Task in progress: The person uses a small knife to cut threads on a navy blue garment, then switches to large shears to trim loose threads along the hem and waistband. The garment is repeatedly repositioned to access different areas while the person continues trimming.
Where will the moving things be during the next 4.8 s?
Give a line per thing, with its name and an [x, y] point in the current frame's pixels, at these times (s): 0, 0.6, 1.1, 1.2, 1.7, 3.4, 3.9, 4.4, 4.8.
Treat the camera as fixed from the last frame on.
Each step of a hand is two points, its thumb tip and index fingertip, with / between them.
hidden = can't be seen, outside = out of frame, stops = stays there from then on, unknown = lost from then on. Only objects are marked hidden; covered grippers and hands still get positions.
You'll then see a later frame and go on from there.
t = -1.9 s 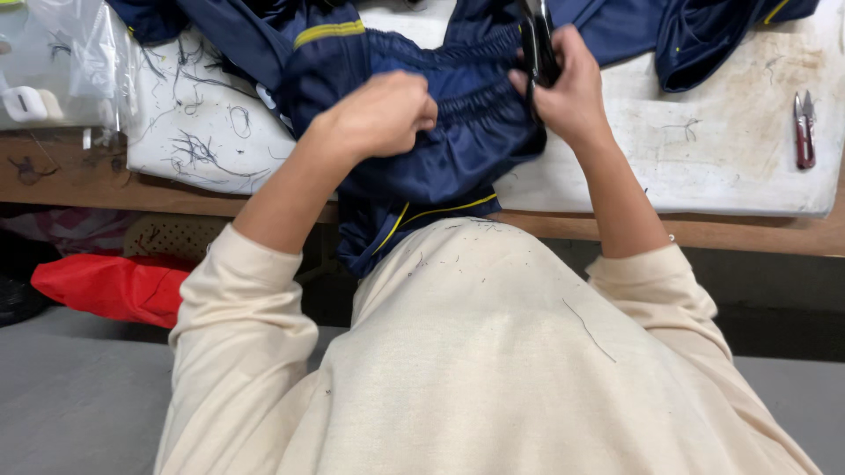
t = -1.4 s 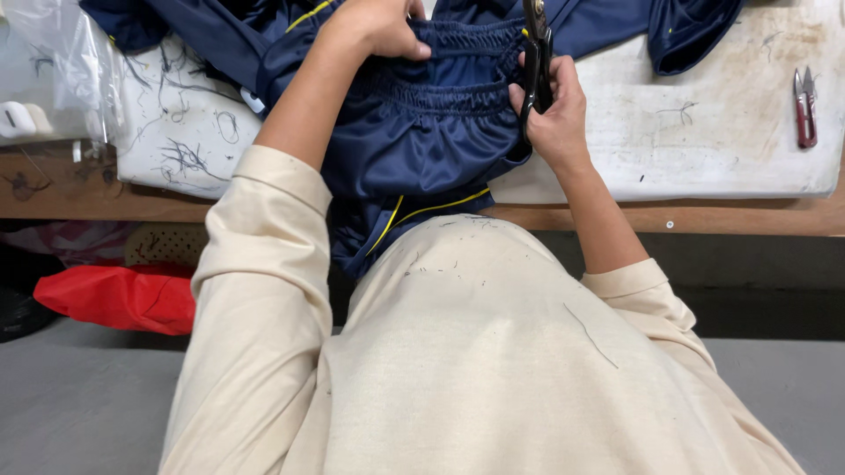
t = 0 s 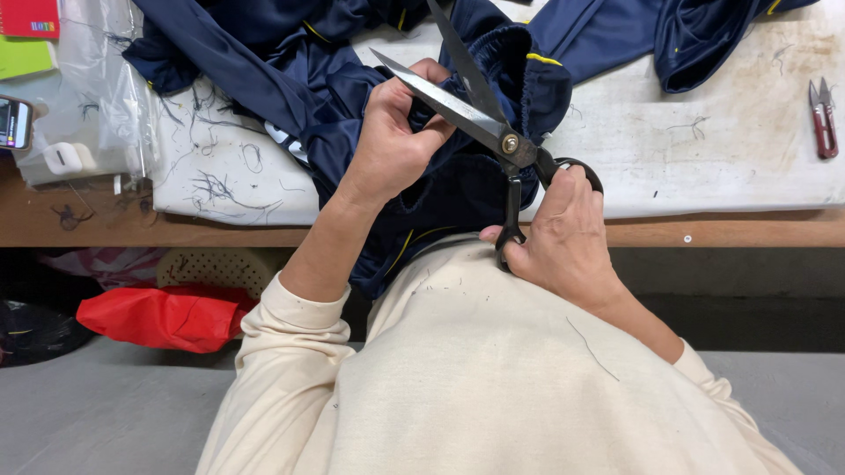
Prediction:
large black-handled shears: [510, 142] [510, 134] [536, 131] [526, 138] [515, 143] outside outside outside outside
navy pants with yellow piping: [449, 152] [448, 149] [453, 142] [453, 148] [463, 156] hidden outside stops
left hand: [456, 121]/[454, 113] [457, 115]/[462, 84] [453, 100]/[446, 33] [458, 103]/[446, 36] [462, 116]/[442, 48] unknown
right hand: [480, 234]/[550, 185] [479, 226]/[539, 185] [491, 224]/[554, 175] [484, 229]/[553, 173] [480, 238]/[556, 180] [841, 199]/outside [769, 154]/[758, 161] [630, 90]/[627, 78] [657, 69]/[649, 61]

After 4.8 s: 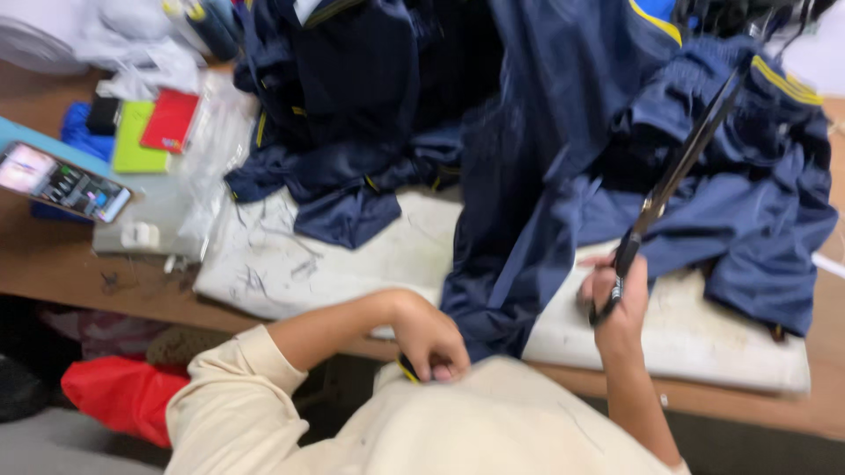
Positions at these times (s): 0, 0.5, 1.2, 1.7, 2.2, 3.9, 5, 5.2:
large black-handled shears: [651, 208] [538, 167] [763, 357] [520, 232] [652, 230] [552, 194] [518, 261] [516, 262]
navy pants with yellow piping and white letters: [535, 172] [514, 270] [477, 236] [453, 214] [419, 184] [483, 254] [500, 280] [499, 281]
left hand: [421, 376]/[438, 370] [469, 260]/[479, 238] [322, 260]/[321, 233] unknown
right hand: [605, 270]/[601, 261] [514, 176]/[552, 162] [751, 332]/[760, 337] [505, 286]/[509, 283] [518, 302]/[544, 271] [527, 190]/[543, 168] [490, 331]/[556, 295] [487, 330]/[553, 299]

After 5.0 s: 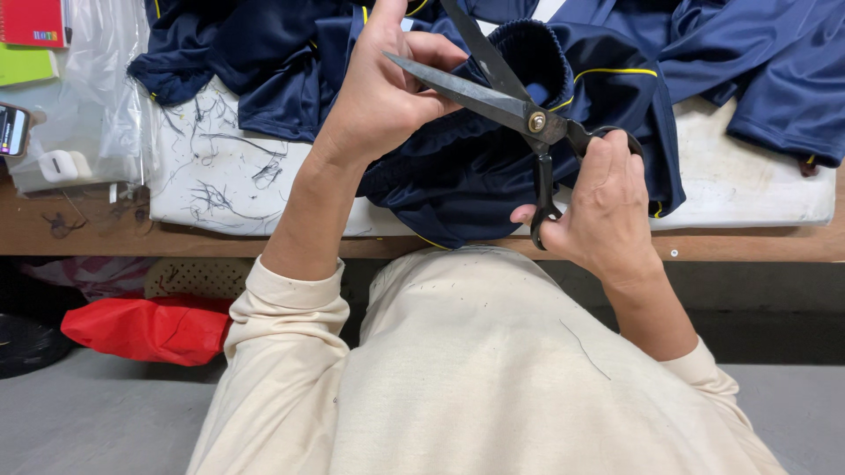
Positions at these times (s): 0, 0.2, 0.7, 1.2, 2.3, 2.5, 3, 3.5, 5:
large black-handled shears: [536, 121] [533, 124] [530, 119] [529, 117] [524, 117] [523, 120] [523, 118] [522, 120] outside
left hand: [468, 96]/outside [473, 99]/outside [473, 87]/[465, 37] [455, 90]/outside [458, 89]/outside [459, 83]/outside [463, 84]/[452, 18] [459, 94]/[456, 23] unknown
right hand: [506, 212]/[585, 158] [503, 211]/[581, 163] [491, 208]/[554, 169] [488, 205]/[562, 158] [492, 202]/[578, 138] [488, 204]/[572, 139] [493, 205]/[573, 149] [491, 198]/[561, 160] outside/[808, 184]

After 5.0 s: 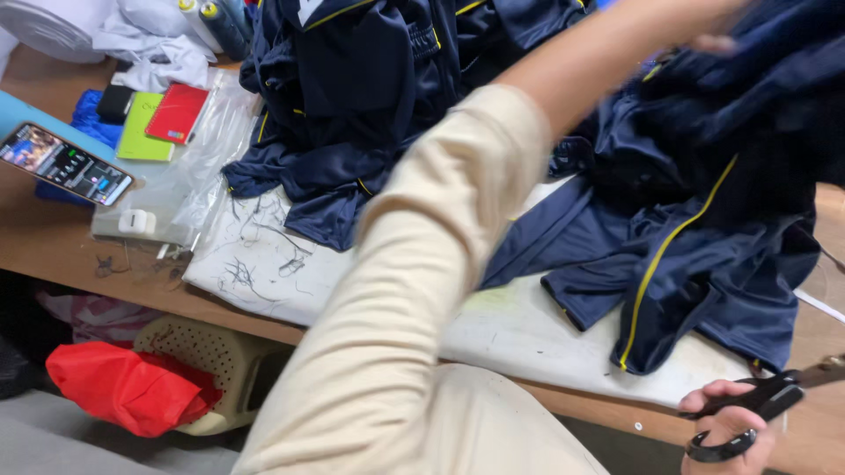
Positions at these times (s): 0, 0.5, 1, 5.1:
large black-handled shears: [799, 383] [600, 182] [639, 198] [539, 199]
navy pants with yellow piping: [370, 59] [395, 185] [421, 314] [462, 251]
right hand: [752, 416]/[723, 397] [572, 240]/[555, 230] [584, 214]/[586, 222] [538, 206]/[554, 179]

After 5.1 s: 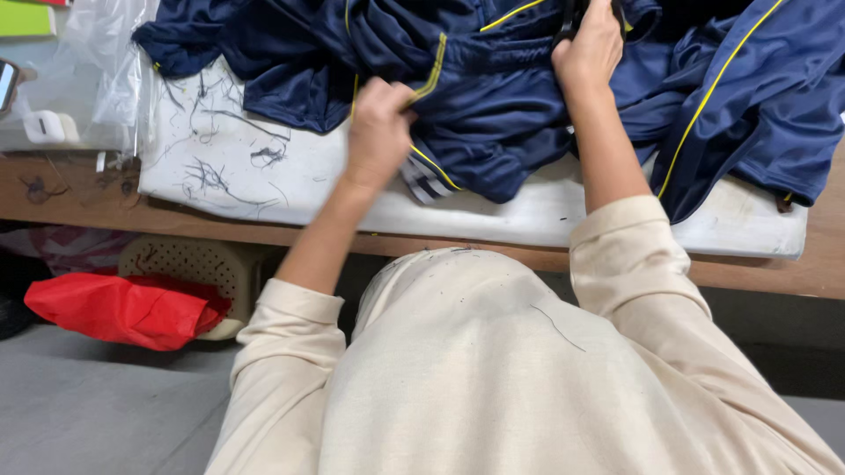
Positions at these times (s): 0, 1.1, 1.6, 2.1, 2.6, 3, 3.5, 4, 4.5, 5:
large black-handled shears: [576, 16] [565, 119] [530, 152] [528, 164] [528, 165] [524, 157] [514, 147] [528, 159] [519, 159] [515, 154]
navy pants with yellow piping: [482, 99] [470, 148] [466, 155] [471, 157] [471, 161] [472, 158] [471, 153] [468, 153] [469, 155] [474, 159]
left hand: [405, 108]/[407, 89] [471, 116]/[477, 93] [486, 123]/[488, 105] [492, 122]/[496, 105] [490, 118]/[493, 104] [486, 113]/[491, 104] [474, 98]/[481, 90] [472, 100]/[470, 61] [476, 108]/[477, 67] [482, 112]/[481, 51]
right hand: [573, 27]/outside [529, 214]/[558, 155] [490, 245]/[554, 216] [486, 254]/[551, 226] [484, 251]/[550, 227] [487, 247]/[551, 223] [477, 235]/[524, 211] [484, 251]/[547, 207] [478, 247]/[545, 218] [473, 245]/[543, 216]

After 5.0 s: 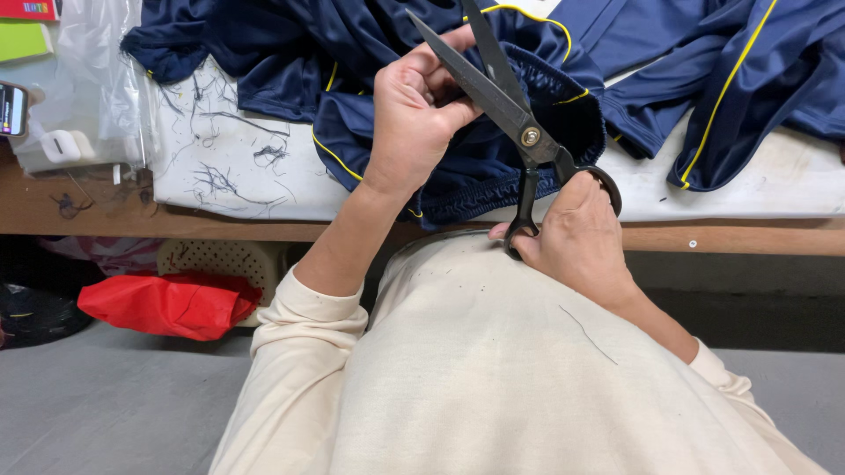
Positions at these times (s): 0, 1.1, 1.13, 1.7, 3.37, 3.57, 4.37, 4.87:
large black-handled shears: [529, 136] [530, 151] [529, 150] [526, 146] outside outside outside outside
navy pants with yellow piping: [482, 152] [477, 152] [478, 152] [478, 154] hidden outside outside outside
navy pants with yellow piping: hidden hidden hidden hidden outside outside outside [432, 122]
left hand: [488, 98]/[481, 29] [471, 107]/[433, 18] [471, 108]/[433, 16] [474, 106]/[446, 32] unknown
right hand: [489, 238]/[565, 203] [489, 245]/[568, 188] [488, 244]/[568, 187] [485, 239]/[560, 200] [729, 241]/[766, 213] [785, 214]/[807, 193] [539, 55]/[553, 15] [586, 110]/[603, 54]

